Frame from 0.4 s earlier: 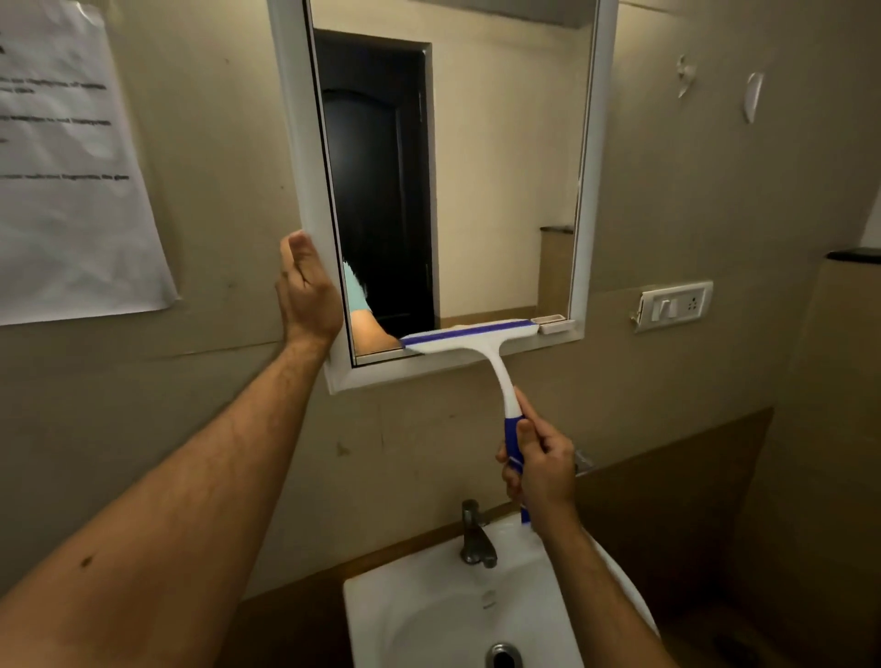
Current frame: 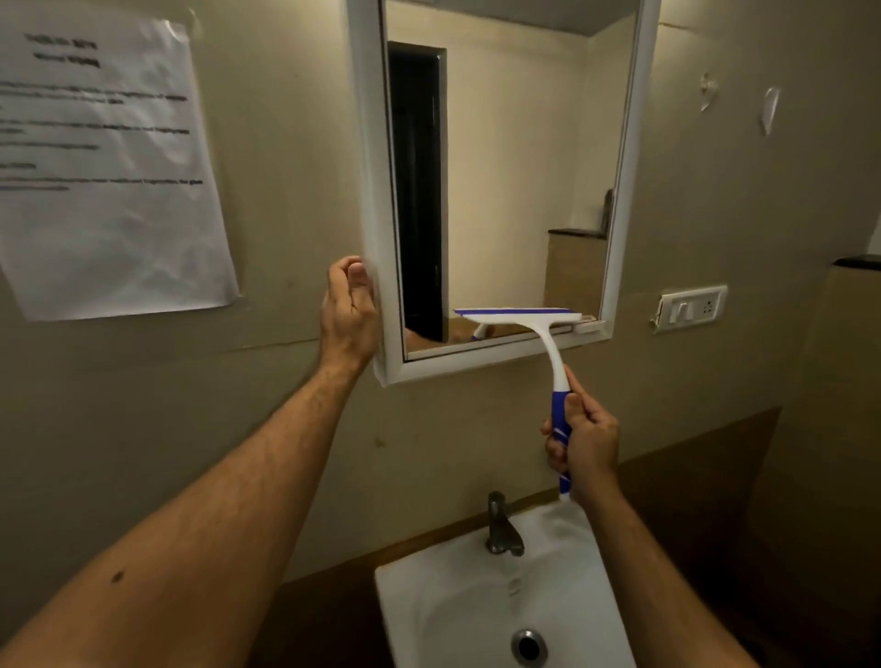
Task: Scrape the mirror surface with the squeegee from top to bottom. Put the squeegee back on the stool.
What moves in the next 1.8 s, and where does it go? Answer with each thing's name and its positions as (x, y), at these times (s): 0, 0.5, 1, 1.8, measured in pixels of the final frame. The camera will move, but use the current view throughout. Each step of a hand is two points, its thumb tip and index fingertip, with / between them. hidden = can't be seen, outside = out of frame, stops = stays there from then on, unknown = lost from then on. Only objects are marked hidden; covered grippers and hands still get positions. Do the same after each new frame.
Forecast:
white squeegee with blue handle: (557, 375) (379, 516) outside outside
left hand: (356, 264)/(362, 264) (165, 535)/(178, 490) outside outside
right hand: (573, 395)/(565, 373) (372, 553)/(376, 521) outside outside

